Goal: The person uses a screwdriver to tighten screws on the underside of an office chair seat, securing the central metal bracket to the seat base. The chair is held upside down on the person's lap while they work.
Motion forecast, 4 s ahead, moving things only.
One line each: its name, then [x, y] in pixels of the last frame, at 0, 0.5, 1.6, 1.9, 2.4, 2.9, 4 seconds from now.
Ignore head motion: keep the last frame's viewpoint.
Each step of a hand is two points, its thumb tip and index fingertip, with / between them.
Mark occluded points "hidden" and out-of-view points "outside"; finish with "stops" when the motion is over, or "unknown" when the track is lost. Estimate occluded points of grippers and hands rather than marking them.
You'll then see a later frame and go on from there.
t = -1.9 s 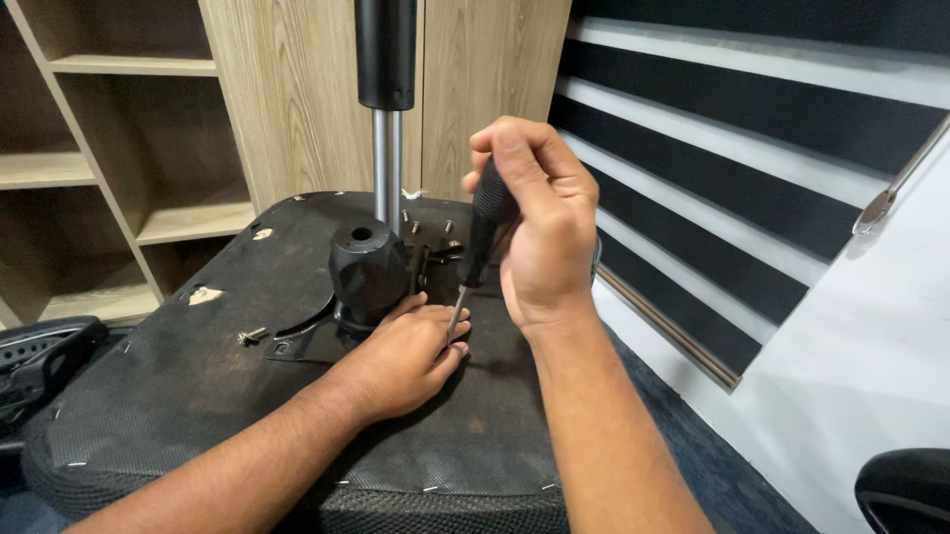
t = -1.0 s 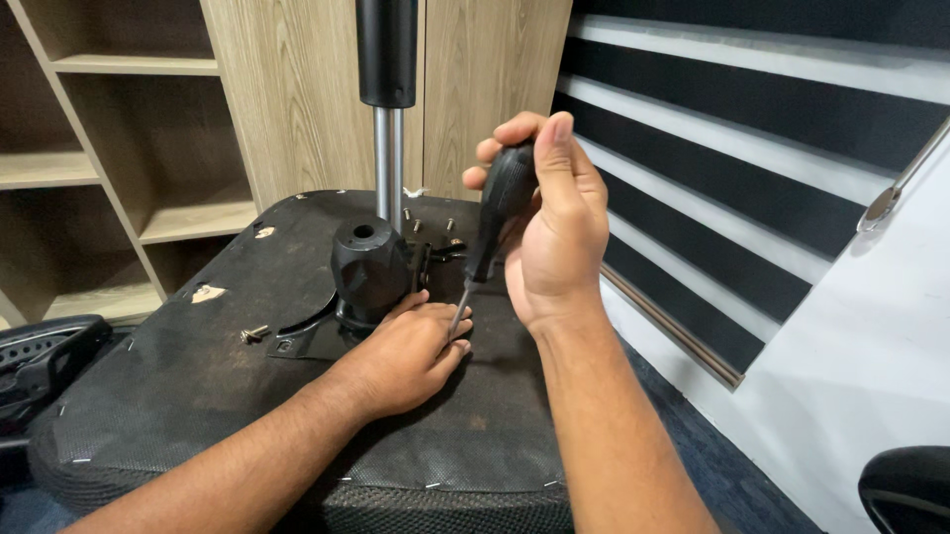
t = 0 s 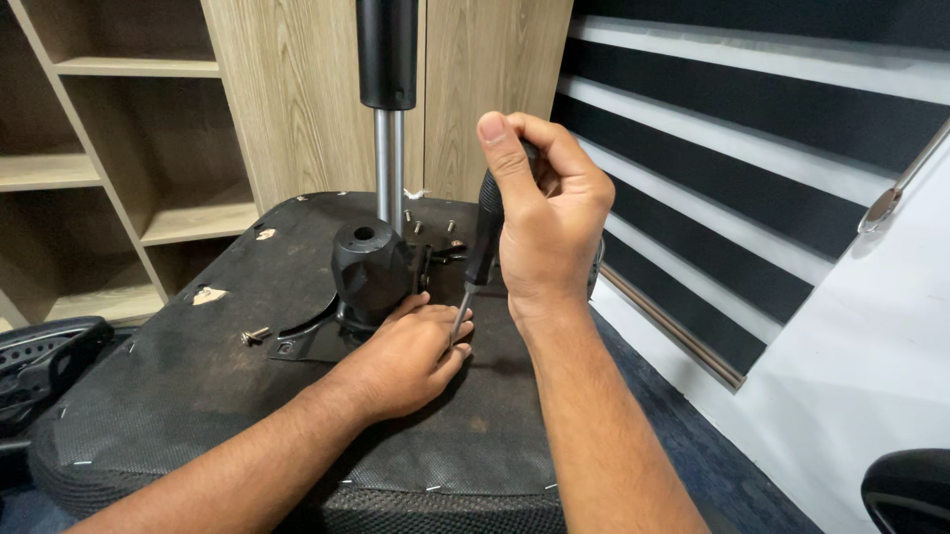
right hand: [491, 127]/[486, 134] [497, 127]/[483, 138] [552, 113]/[506, 142] [497, 125]/[491, 135] [512, 121]/[496, 134] [543, 120]/[493, 133] [520, 124]/[476, 131]

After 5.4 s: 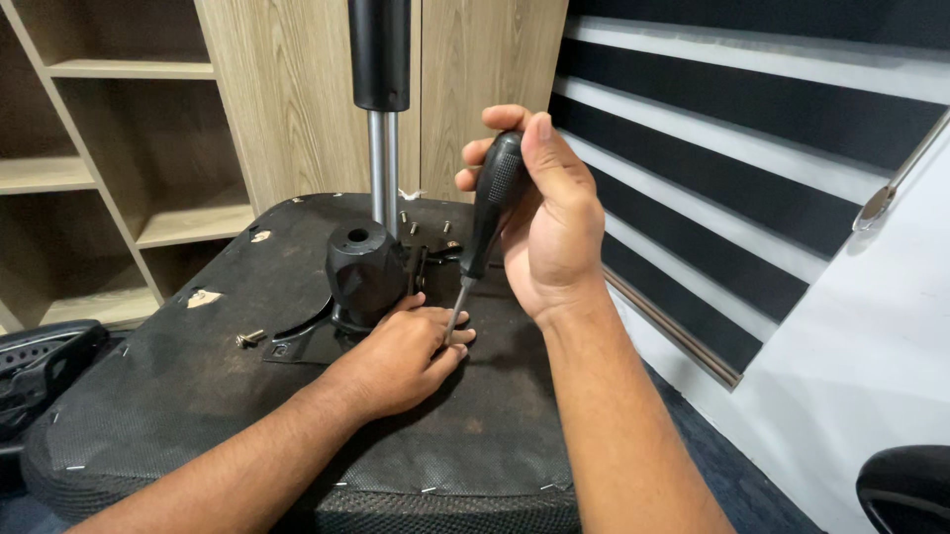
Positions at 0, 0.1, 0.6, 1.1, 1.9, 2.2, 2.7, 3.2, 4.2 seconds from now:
right hand: [547, 117]/[489, 124] [550, 116]/[489, 128] [549, 109]/[500, 136] [489, 125]/[472, 123] [549, 112]/[494, 124] [503, 115]/[487, 117] [554, 114]/[497, 124] [551, 123]/[500, 131] [535, 119]/[512, 129]

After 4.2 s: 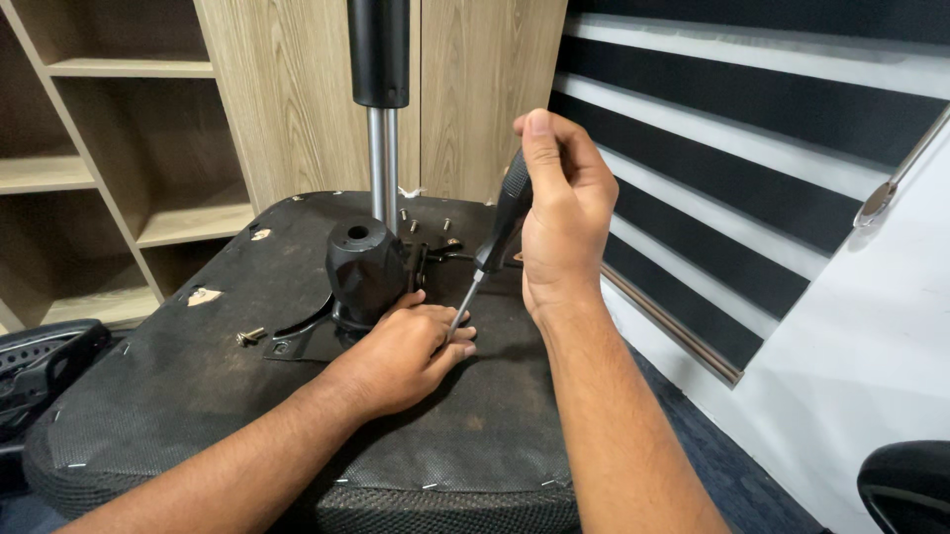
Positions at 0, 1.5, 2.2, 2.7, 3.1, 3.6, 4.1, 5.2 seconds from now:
right hand: [535, 117]/[512, 127] [514, 113]/[495, 117] [537, 119]/[524, 124] [533, 120]/[517, 125] [570, 116]/[527, 119] [558, 117]/[526, 121] [560, 115]/[524, 135] [552, 114]/[513, 118]

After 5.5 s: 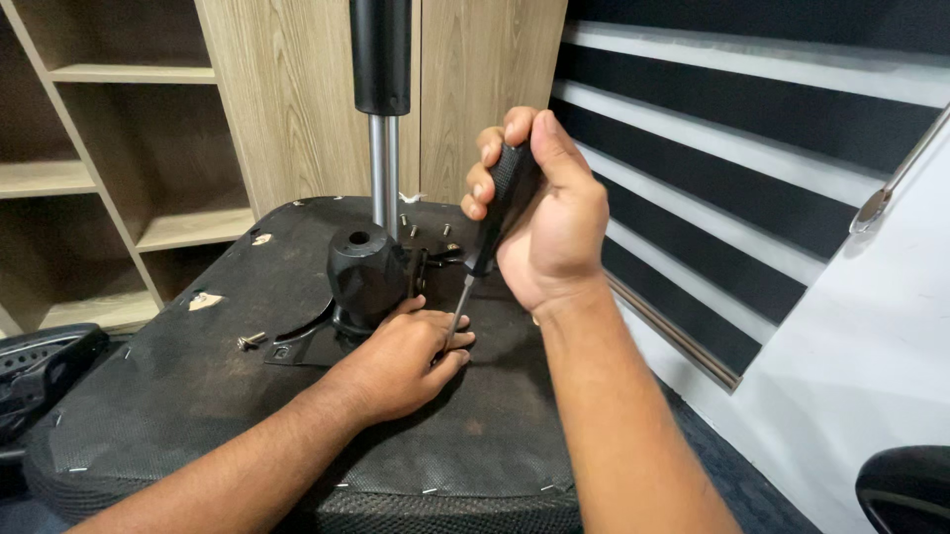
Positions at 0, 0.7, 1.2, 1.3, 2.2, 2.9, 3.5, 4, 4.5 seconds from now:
right hand: [550, 109]/[514, 138] [558, 113]/[527, 148] [580, 125]/[534, 147] [569, 119]/[535, 145] [525, 118]/[497, 145] [561, 118]/[515, 143] [571, 126]/[527, 143] [549, 135]/[524, 150] [528, 141]/[522, 158]

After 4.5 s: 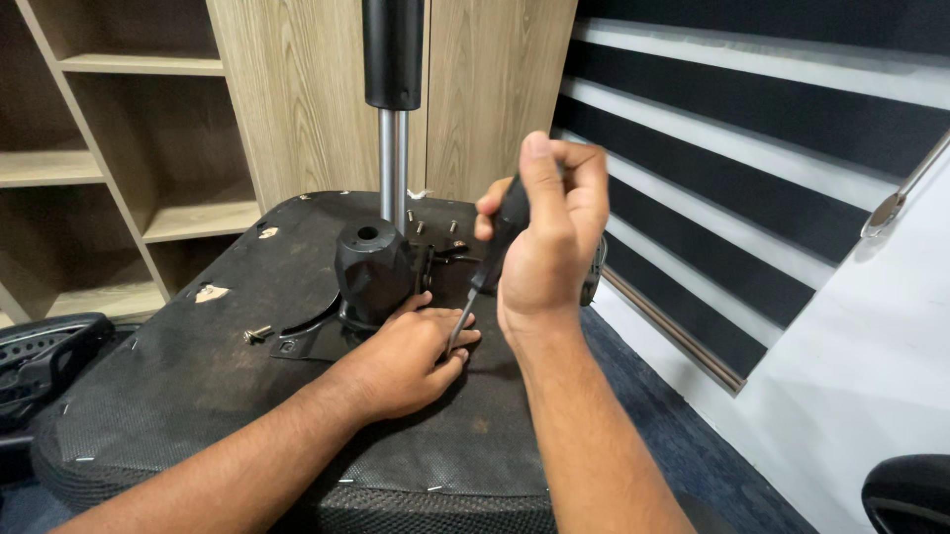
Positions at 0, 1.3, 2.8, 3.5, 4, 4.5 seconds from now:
right hand: [543, 136]/[535, 154] [584, 153]/[529, 152] [525, 149]/[513, 154] [492, 153]/[499, 150] [478, 162]/[493, 133] [481, 161]/[492, 150]

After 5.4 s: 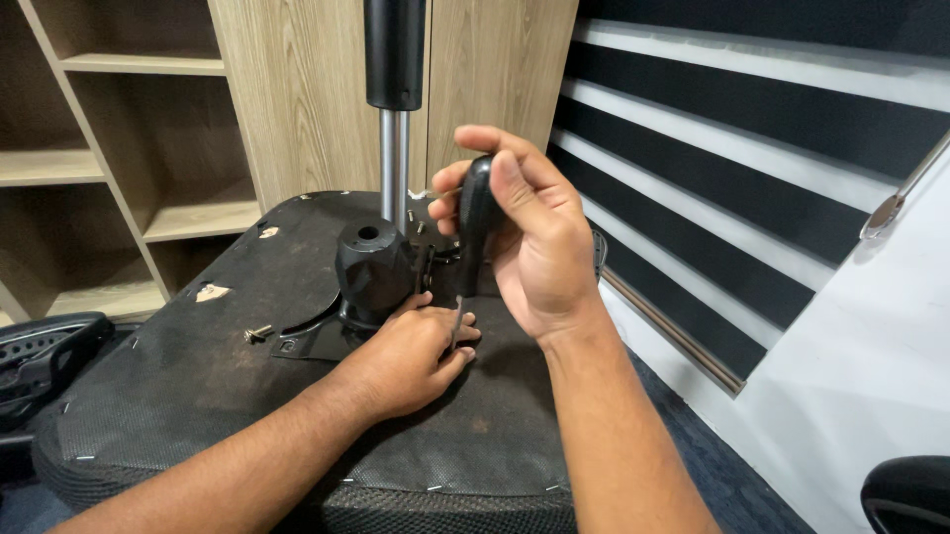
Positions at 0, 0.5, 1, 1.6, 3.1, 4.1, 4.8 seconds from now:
black-handled screwdriver: [471, 260] [477, 262] [478, 265] [475, 267] [481, 261] [495, 262] [490, 261]
right hand: [501, 156]/[461, 141] [508, 153]/[471, 153] [483, 156]/[474, 160] [492, 157]/[478, 173] [531, 163]/[497, 149] [514, 147]/[499, 156] [499, 157]/[500, 160]

